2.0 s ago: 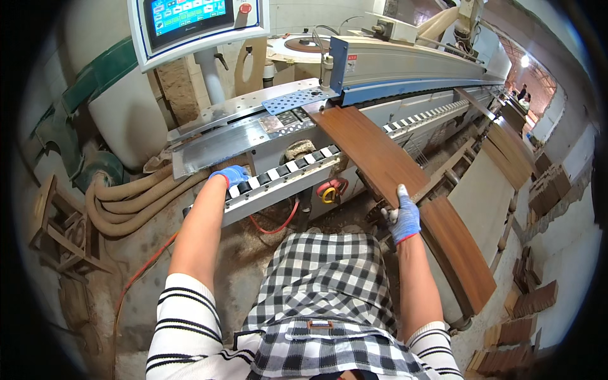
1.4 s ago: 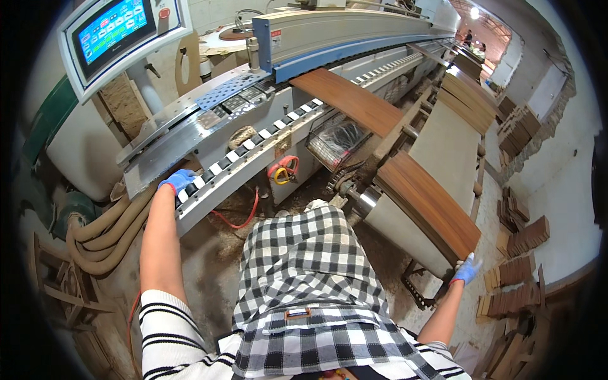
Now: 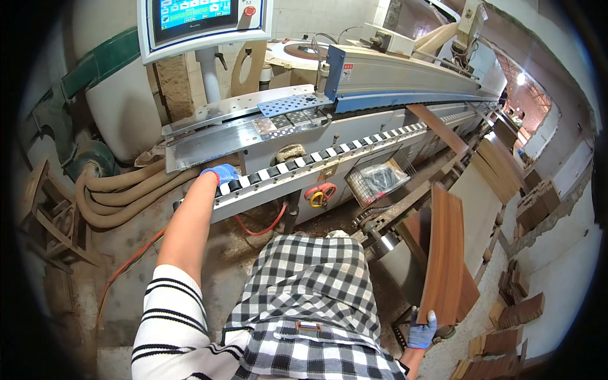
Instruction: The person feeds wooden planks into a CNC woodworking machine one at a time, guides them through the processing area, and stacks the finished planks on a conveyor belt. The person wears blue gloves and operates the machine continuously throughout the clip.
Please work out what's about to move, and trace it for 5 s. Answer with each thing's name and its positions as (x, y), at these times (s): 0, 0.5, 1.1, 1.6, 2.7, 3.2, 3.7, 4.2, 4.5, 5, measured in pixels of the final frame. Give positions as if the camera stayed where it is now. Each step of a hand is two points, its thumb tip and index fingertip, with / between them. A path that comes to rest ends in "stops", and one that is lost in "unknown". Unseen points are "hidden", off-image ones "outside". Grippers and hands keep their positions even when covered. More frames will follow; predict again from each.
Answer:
brown wooden plank: (445, 252) (326, 193) (283, 178) (311, 170) (442, 132) stops
brown wooden plank: (468, 290) (468, 290) (468, 290) (468, 290) (468, 290) (443, 259) (432, 262) (350, 192) (295, 183) (292, 181)
right hand: (433, 313)/(432, 305) (372, 262)/(362, 245) (302, 252)/(294, 269) (330, 236)/(317, 253) (458, 308)/(464, 310) (450, 319)/(453, 318) (427, 323)/(427, 316) (387, 268)/(379, 257) (313, 254)/(306, 266) (299, 244)/(292, 257)

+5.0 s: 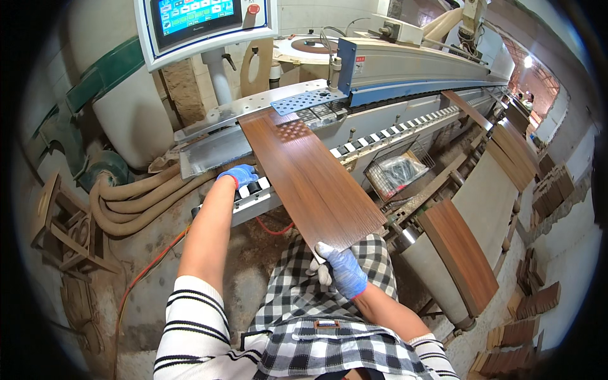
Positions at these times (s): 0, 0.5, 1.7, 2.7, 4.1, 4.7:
brown wooden plank: (312, 180) (346, 164) (485, 110) stops
brown wooden plank: (462, 252) (462, 252) (462, 250) (426, 213) (335, 171) (390, 155)
right hand: (322, 244)/(316, 258) (364, 218)/(357, 225) (478, 308)/(481, 309) (446, 288)/(440, 280) (355, 243)/(342, 247) (412, 204)/(400, 211)

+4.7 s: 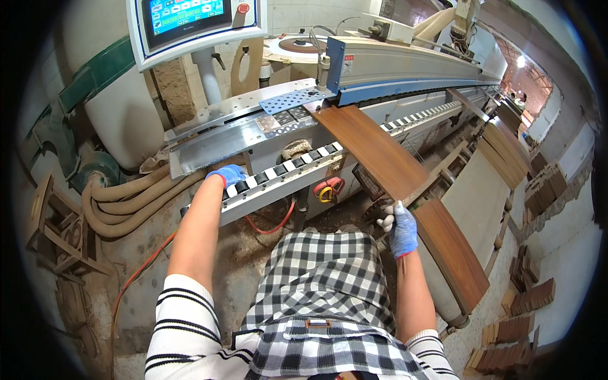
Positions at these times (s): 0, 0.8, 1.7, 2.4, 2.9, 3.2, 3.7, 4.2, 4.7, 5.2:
brown wooden plank: (374, 152) (443, 112) (443, 112) (443, 112) (443, 112) (443, 112) (443, 112) (443, 112) (443, 112) hidden
brown wooden plank: (456, 250) (453, 248) (417, 215) (270, 182) (276, 180) (297, 169) (369, 150) (438, 113) stops
brown wooden plank: hidden hidden (451, 250) (451, 250) (451, 250) (451, 250) (451, 250) (451, 250) (454, 250) (442, 264)
right hand: (401, 203)/(389, 210) (470, 306)/(472, 307) (442, 290)/(437, 284) (311, 267)/(299, 258) (313, 259)/(304, 261) (340, 243)/(332, 249) (398, 204)/(390, 213) (469, 298)/(475, 300) (468, 306)/(471, 306) (439, 314)/(434, 313)

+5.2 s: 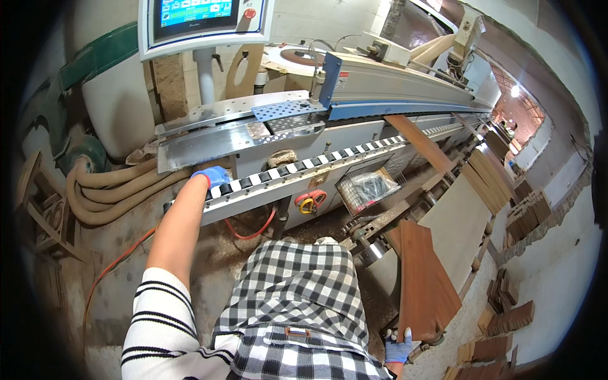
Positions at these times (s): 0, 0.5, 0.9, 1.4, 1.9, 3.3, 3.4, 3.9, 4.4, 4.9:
brown wooden plank: (418, 280) (381, 218) (282, 191) (267, 186) (294, 179) (418, 149) stops
brown wooden plank: (447, 290) (447, 290) (447, 290) (447, 290) (447, 290) (447, 290) (429, 268) (423, 272) (372, 220) (270, 190)
right hand: (413, 330)/(408, 329) (399, 300)/(394, 292) (319, 260)/(305, 261) (279, 274)/(270, 272) (309, 259)/(299, 261) (439, 324)/(443, 325) (435, 327)/(438, 327) (416, 318)/(412, 314) (402, 298)/(395, 288) (298, 279)/(287, 268)

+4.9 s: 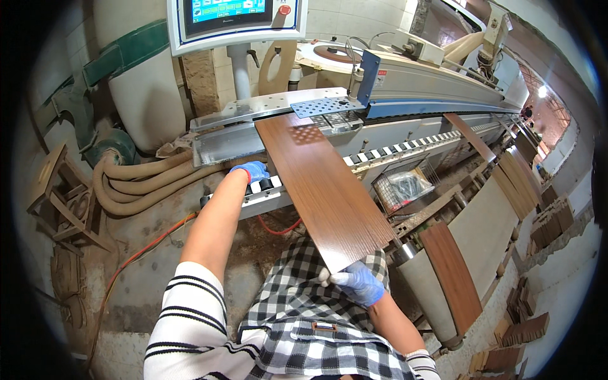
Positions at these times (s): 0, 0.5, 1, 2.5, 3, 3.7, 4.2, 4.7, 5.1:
brown wooden plank: (321, 188) (320, 185) (365, 174) (466, 145) stops
brown wooden plank: (453, 275) (453, 275) (453, 275) (445, 275) (449, 268) (341, 192) (315, 185) (336, 179) (373, 171)
right hand: (334, 275)/(323, 264) (324, 266)/(311, 267) (372, 241)/(362, 246) (435, 333)/(433, 331) (437, 327)/(437, 319) (363, 267)/(351, 255) (314, 273)/(301, 263) (339, 259)/(331, 263) (382, 237)/(373, 241)

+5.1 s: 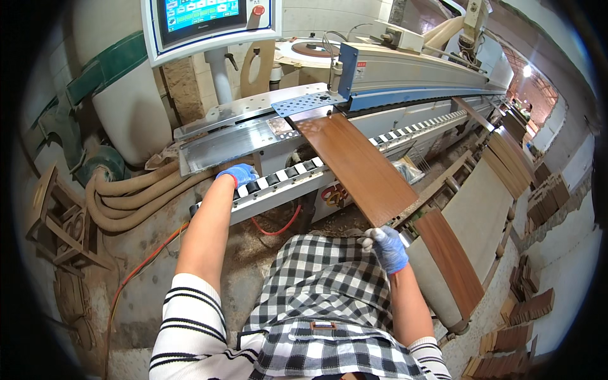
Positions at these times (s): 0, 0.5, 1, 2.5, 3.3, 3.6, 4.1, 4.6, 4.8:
brown wooden plank: (357, 164) (478, 115) stops
brown wooden plank: (452, 259) (452, 259) (451, 258) (449, 261) (456, 261) (426, 220) (315, 190) (303, 183) (317, 178)
right hand: (375, 229)/(366, 234) (417, 225)/(412, 222) (464, 314)/(469, 315) (456, 318)/(457, 318) (446, 319)/(447, 312) (437, 303)/(435, 289) (341, 272)/(326, 268) (313, 264)/(304, 271) (333, 253)/(322, 262)

